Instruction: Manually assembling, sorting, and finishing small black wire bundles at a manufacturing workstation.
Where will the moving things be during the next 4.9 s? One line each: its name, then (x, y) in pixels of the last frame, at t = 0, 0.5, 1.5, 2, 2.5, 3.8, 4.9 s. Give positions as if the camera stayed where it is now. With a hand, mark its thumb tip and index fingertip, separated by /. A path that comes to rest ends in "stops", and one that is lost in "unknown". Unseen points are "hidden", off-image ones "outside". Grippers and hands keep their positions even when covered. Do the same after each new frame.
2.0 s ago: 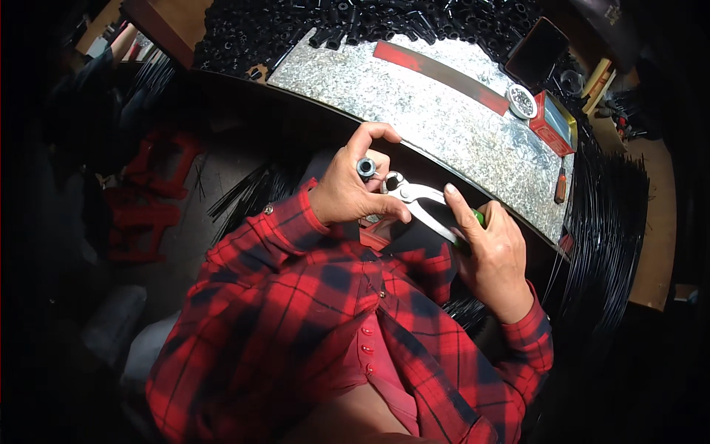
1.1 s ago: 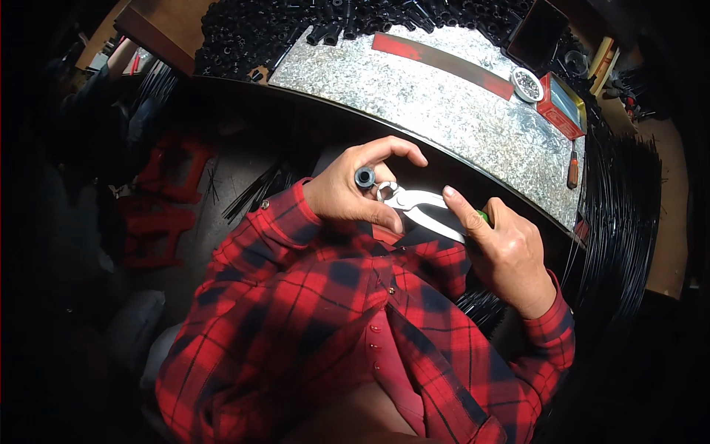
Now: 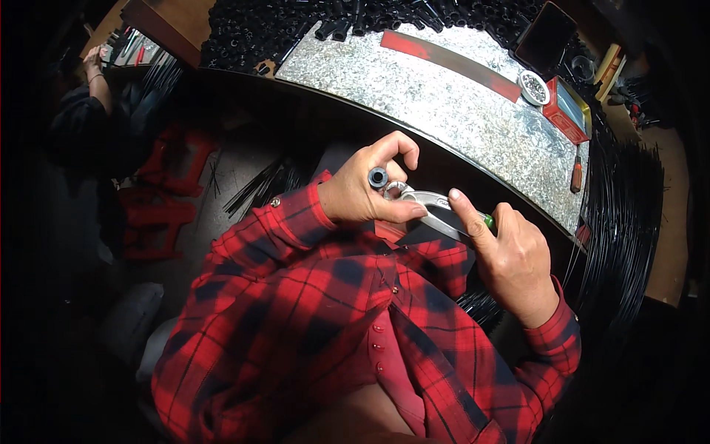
green-handled metal pincers: (442, 213) (426, 190) (481, 142) (481, 126) (485, 124) (480, 134) (490, 140)
black wire rib bundle with plastic hub: (378, 179) (363, 151) (199, 92) (151, 119) (208, 160) hidden hidden
left hand: (418, 218)/(410, 171) (416, 182)/(385, 125) (136, 64)/(199, 16) (141, 130)/(161, 102) (204, 127)/(211, 131) (245, 118)/(245, 113) (360, 170)/(356, 177)
right hand: (486, 232)/(457, 191) (460, 219)/(437, 172) (488, 162)/(501, 125) (491, 147)/(503, 127) (493, 147)/(505, 128) (496, 169)/(512, 143) (602, 232)/(615, 225)

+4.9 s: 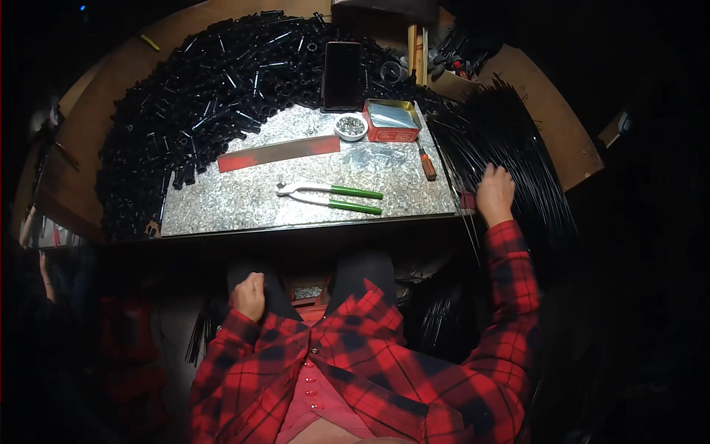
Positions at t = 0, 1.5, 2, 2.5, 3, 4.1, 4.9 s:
bundle of loose black wire ribs: hidden (498, 155) (518, 109) (535, 88) (537, 96) (287, 129) (258, 145)
left hand: (260, 277)/(261, 284) (290, 284)/(290, 284) (293, 284)/(292, 285) (296, 294)/(293, 295) (342, 232)/(336, 197) (236, 177)/(228, 148) (153, 195)/(171, 147)
right hand: (485, 182)/(492, 168) (497, 170)/(505, 166) (514, 120)/(529, 120) (528, 99)/(535, 106) (524, 97)/(531, 112) (295, 143)/(308, 158) (266, 150)/(277, 172)

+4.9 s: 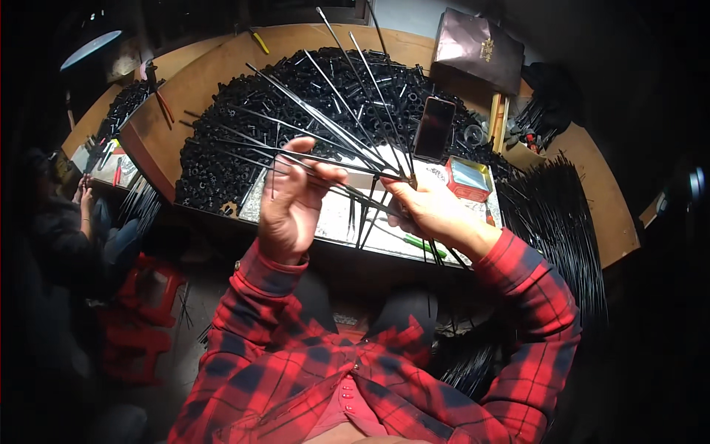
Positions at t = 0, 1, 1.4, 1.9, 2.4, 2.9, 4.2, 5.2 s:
bundle of loose black wire ribs: (383, 169) (368, 186) (358, 191) (349, 192) (385, 183) (355, 182) (279, 180) (276, 178)
left hand: (287, 174)/(309, 143) (332, 199)/(312, 153) (280, 158)/(283, 148) (259, 146)/(259, 136) (320, 212)/(304, 199) (380, 222)/(353, 164) (235, 130)/(235, 125) (277, 138)/(275, 129)
right hand: (383, 176)/(385, 196) (373, 220)/(379, 193) (371, 236)/(377, 197) (377, 246)/(377, 192) (399, 221)/(400, 172) (359, 218)/(364, 164) (425, 279)/(420, 268) (561, 228)/(565, 230)

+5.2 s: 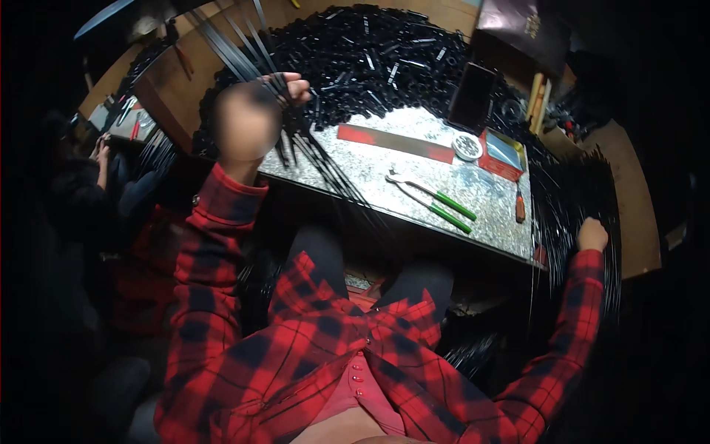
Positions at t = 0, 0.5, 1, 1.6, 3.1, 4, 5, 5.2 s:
green-handled metal pincers: (433, 201) (428, 196) (499, 209) stops
bundle of loose black wire ribs: (294, 128) (336, 136) (401, 127) (384, 181) (391, 205) (398, 198) (398, 189) (396, 191)
left hand: (297, 85)/(296, 76) (342, 94)/(346, 85) (424, 90)/(428, 81) (406, 143)/(415, 121) (392, 227)/(393, 185) (396, 231)/(390, 197) (399, 230)/(414, 179) (399, 233)/(413, 181)
right hand: (587, 224)/(590, 227) (434, 215)/(438, 191) (417, 214)/(407, 197) (366, 232)/(360, 234) (411, 166)/(416, 178) (423, 139)/(429, 148) (449, 186)/(448, 172) (454, 184)/(454, 178)

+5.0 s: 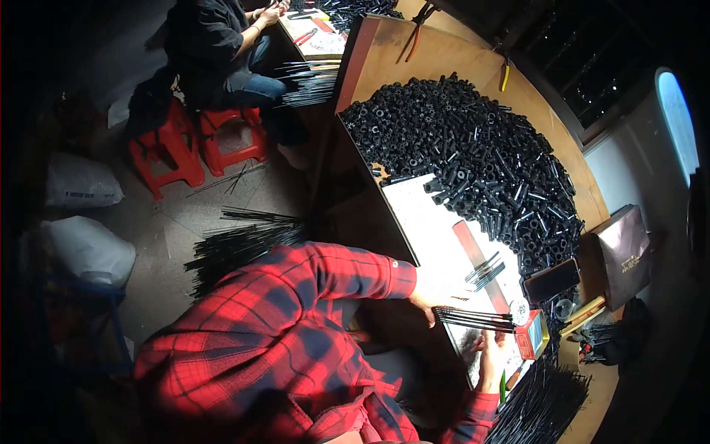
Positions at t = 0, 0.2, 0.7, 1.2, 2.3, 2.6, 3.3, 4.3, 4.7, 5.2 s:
bundle of loose black wire ribs: (457, 302) (455, 302) (458, 288) (460, 290) (456, 288) hidden hidden (461, 287) stops
left hand: (430, 328)/(474, 306) (429, 331)/(473, 306) (422, 321)/(463, 297) stops
right hand: (488, 330)/(495, 320) (493, 332)/(495, 328) (546, 332)/(547, 332) (535, 317)/(536, 315) (507, 300)/(509, 297) (497, 286)/(499, 283) (505, 281)/(506, 279) stops

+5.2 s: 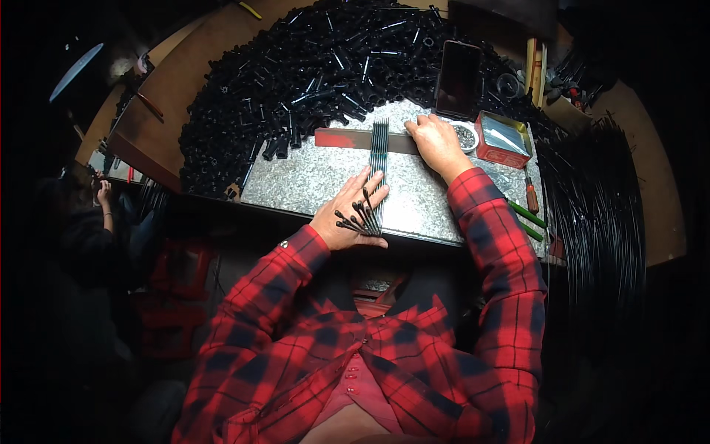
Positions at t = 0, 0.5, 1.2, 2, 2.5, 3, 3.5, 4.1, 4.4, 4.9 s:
short thin silver wire: (396, 124) (398, 123) (401, 120) (398, 120) (397, 119) (391, 122) (385, 122) (421, 114) (440, 110) (469, 105)

